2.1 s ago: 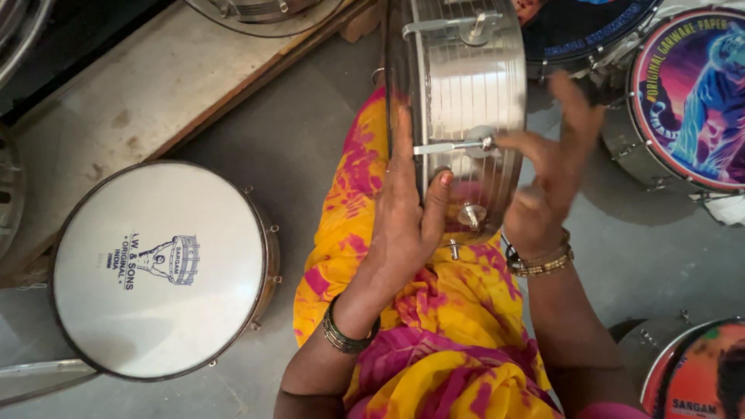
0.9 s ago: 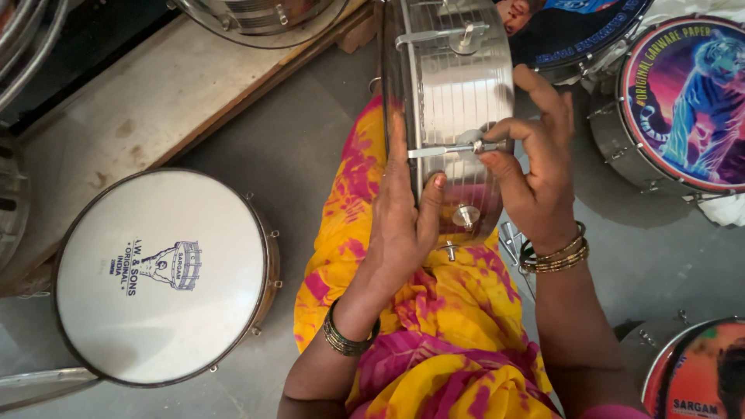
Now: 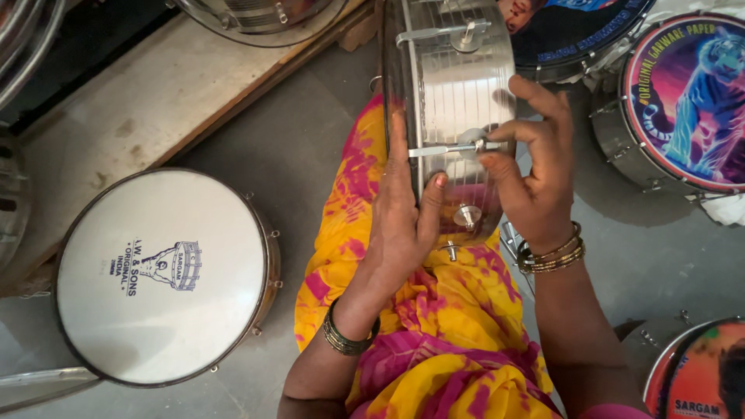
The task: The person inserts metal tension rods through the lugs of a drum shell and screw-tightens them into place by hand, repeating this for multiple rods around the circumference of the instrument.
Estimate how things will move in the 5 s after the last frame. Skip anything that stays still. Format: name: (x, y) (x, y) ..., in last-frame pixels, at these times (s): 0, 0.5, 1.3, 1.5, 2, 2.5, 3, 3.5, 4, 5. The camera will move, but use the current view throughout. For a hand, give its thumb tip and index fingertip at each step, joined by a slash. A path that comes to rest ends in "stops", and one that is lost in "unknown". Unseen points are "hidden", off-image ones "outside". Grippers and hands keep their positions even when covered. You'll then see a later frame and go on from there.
steel drum shell: (451, 116) (450, 116) (451, 116) (452, 116) (453, 115) (455, 110) (454, 123) (492, 208) (485, 193) (471, 195)
hooked metal tension rod: (446, 149) (445, 149) (447, 148) (448, 148) (449, 147) (452, 139) (443, 142) (475, 122) (481, 80) (467, 68)
long metal nut: (496, 144) (493, 142) (492, 144) (493, 142) (495, 142) (496, 135) (488, 138) (526, 126) (525, 81) (513, 71)
left hand: (440, 175)/(392, 115) (439, 174)/(391, 114) (439, 176)/(392, 116) (441, 174)/(393, 116) (443, 174)/(395, 115) (444, 181)/(386, 121) (425, 228)/(402, 195) (444, 258)/(417, 206) (432, 213)/(415, 124) (432, 197)/(408, 125)
right hand: (480, 150)/(495, 134) (488, 143)/(494, 130) (489, 152)/(494, 130) (489, 143)/(490, 130) (487, 143)/(492, 131) (495, 133)/(495, 126) (486, 134)/(493, 131) (533, 123)/(527, 113) (598, 189)/(598, 181) (579, 226)/(580, 219)

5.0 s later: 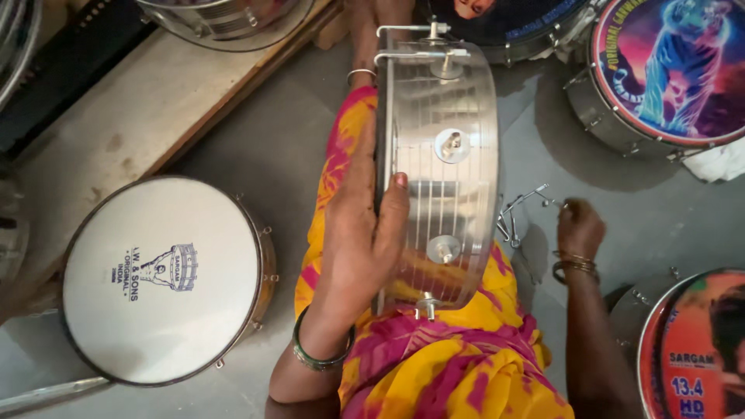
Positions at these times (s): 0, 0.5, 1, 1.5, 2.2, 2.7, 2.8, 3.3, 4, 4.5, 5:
steel drum shell: (436, 177) (433, 172) (430, 186) (435, 188) (431, 185) (433, 181) (430, 173) (405, 178) (410, 177) (417, 186) (408, 188)
hooked metal tension rod: (417, 55) (412, 49) hidden hidden hidden (399, 58) (404, 54) (375, 68) (372, 75) (386, 96) (377, 98)
long metal nut: (460, 52) (453, 49) hidden hidden hidden hidden hidden hidden (410, 67) (426, 88) (417, 91)
hooked metal tension rod: hidden (553, 72) (404, 148) hidden hidden (429, 138) (429, 135) (372, 144) (383, 151) (408, 184) (399, 187)
long metal nut: hidden hidden hidden hidden hidden hidden hidden hidden hidden (500, 202) (461, 181)
left hand: (399, 182)/(369, 116) (405, 170)/(374, 105) (406, 171)/(377, 111) (413, 181)/(400, 136) (410, 176)/(391, 129) (409, 181)/(372, 114) (407, 169)/(363, 103) (351, 181)/(317, 131) (362, 189)/(325, 132) (385, 224)/(342, 169) (380, 224)/(338, 173)
right hand: (566, 203)/(566, 196) (597, 32)/(591, 5) (388, 133)/(365, 113) (381, 131)/(382, 118) (388, 134)/(392, 121) (417, 122)/(405, 101) (449, 109)/(441, 78) (563, 186)/(560, 180) (550, 211)/(552, 208) (504, 201)/(508, 186) (458, 190)/(464, 171)

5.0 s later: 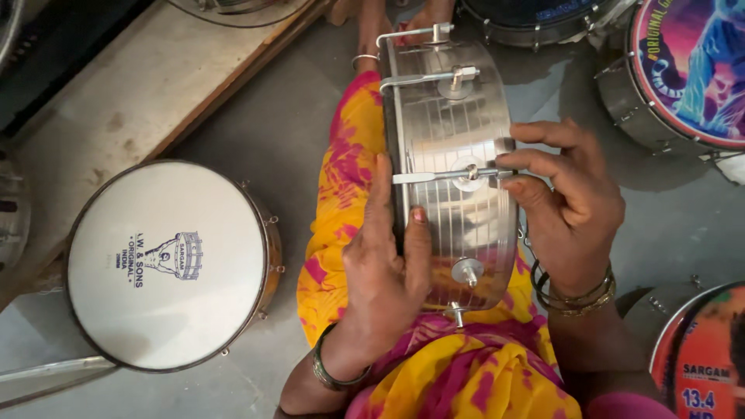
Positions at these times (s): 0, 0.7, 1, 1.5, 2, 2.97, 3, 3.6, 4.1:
steel drum shell: (449, 177) (468, 180) stops
hooked metal tension rod: (423, 78) (447, 79) (447, 79) (443, 82) (444, 83) (447, 86) stops
long metal nut: (468, 72) (496, 75) (495, 75) (490, 78) stops
hooked metal tension rod: (440, 176) (462, 182) (461, 179) (457, 182) stops
long metal nut: (505, 171) (517, 178) (520, 176) (513, 178) (510, 182) stops
left hand: (416, 214)/(376, 158) (439, 219)/(398, 164) (434, 219)/(398, 160) (431, 222)/(395, 162) (429, 220)/(393, 162) (430, 226)/(395, 167) stops
right hand: (501, 181)/(510, 161) (524, 177)/(525, 161) (522, 175)/(530, 161) (514, 187)/(523, 164) (520, 200)/(522, 166) (617, 251)/(522, 175) (609, 246)/(516, 176) (605, 237)/(505, 167) (575, 220)/(494, 165)

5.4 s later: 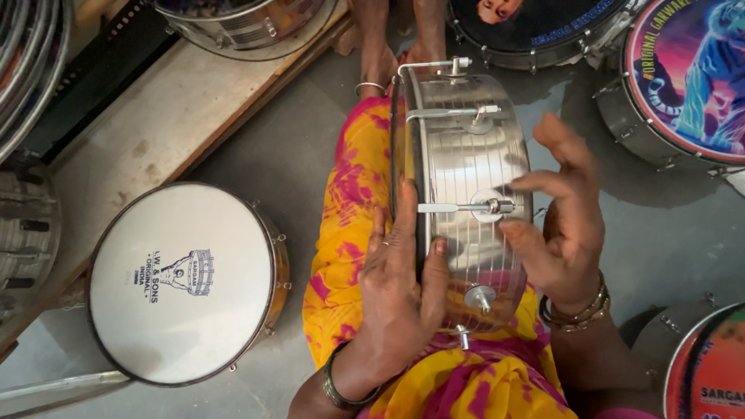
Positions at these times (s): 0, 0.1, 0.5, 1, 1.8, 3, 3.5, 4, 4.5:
steel drum shell: (463, 204) (464, 203) (465, 204) (465, 204) (459, 193) (445, 156) (449, 152) (449, 155) (451, 168)
hooked metal tension rod: (448, 113) (449, 112) (450, 113) (449, 113) (447, 99) (422, 74) (430, 66) (429, 71) (415, 87)
long metal nut: (491, 109) (492, 108) (493, 110) (493, 109) (487, 96) (461, 70) (470, 64) (471, 69) (457, 84)
hooked metal tension rod: (460, 207) (461, 207) (461, 209) (461, 208) (454, 189) hidden hidden hidden hidden
long metal nut: (505, 206) (508, 207) (508, 206) (505, 206) (500, 185) hidden hidden hidden hidden
left hand: (438, 244)/(399, 183) (439, 247)/(400, 188) (442, 247)/(402, 186) (442, 246)/(400, 185) (451, 261)/(388, 188) (426, 205)/(393, 156) (429, 204)/(401, 151) (425, 215)/(399, 162) (407, 237)/(383, 186)
right hand: (505, 222)/(518, 186) (506, 216)/(516, 195) (502, 214)/(506, 195) (496, 223)/(511, 188) (501, 188)/(509, 181) (515, 230)/(520, 227) (576, 168)/(573, 168) (512, 181)/(520, 175) (453, 125)/(430, 135)

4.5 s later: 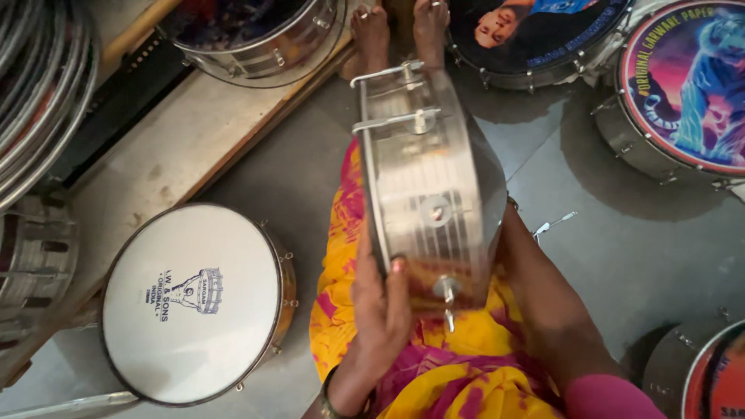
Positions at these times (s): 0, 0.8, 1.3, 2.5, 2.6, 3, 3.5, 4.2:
steel drum shell: (431, 192) (414, 253) (423, 247) (398, 243) (396, 245) (394, 245) (429, 250) (439, 269)
hooked metal tension rod: (391, 120) (381, 139) (394, 137) (369, 139) (367, 143) (363, 146) (397, 133) (397, 138)
long metal nut: (430, 114) (418, 134) (431, 134) (403, 134) (401, 138) (396, 141) (432, 129) (434, 136)
hooked metal tension rod: hidden hidden hidden hidden hidden (524, 251) (501, 247) (428, 234)
left hand: (394, 259)/(368, 212) (373, 274)/(348, 219) (393, 261)/(369, 207) (364, 258)/(345, 207) (361, 253)/(341, 207) (355, 256)/(336, 209) (389, 259)/(354, 200) (422, 276)/(409, 234)
right hand: (445, 145)/(424, 155) (558, 200)/(547, 201) (531, 254)/(540, 249) (531, 251)/(535, 245) (520, 257)/(523, 253) (537, 254)/(538, 252) (516, 230)/(514, 221) (464, 214)/(469, 210)

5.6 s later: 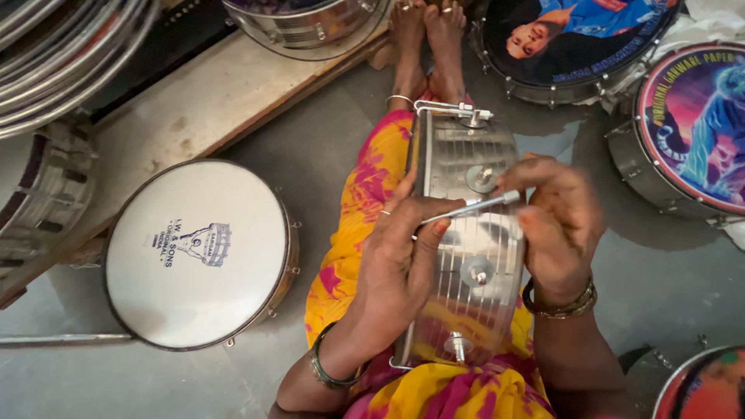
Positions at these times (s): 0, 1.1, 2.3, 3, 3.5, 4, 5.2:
hooked metal tension rod: (460, 211) (442, 191) (476, 173) (483, 179) (478, 178) (472, 177) (471, 183)
long metal nut: (510, 198) (520, 178) (538, 183) (546, 182) (550, 179) (557, 182) (545, 190)
left hand: (448, 219)/(455, 206) (422, 203)/(427, 190) (450, 175)/(457, 160) (459, 210)/(473, 121) (451, 185)/(453, 167) (439, 177)/(444, 158) (442, 229)/(419, 150)
right hand: (529, 218)/(519, 188) (517, 187)/(520, 174) (537, 192)/(542, 175) (550, 189)/(556, 173) (557, 189)/(559, 175) (563, 192)/(566, 179) (540, 193)/(544, 184)

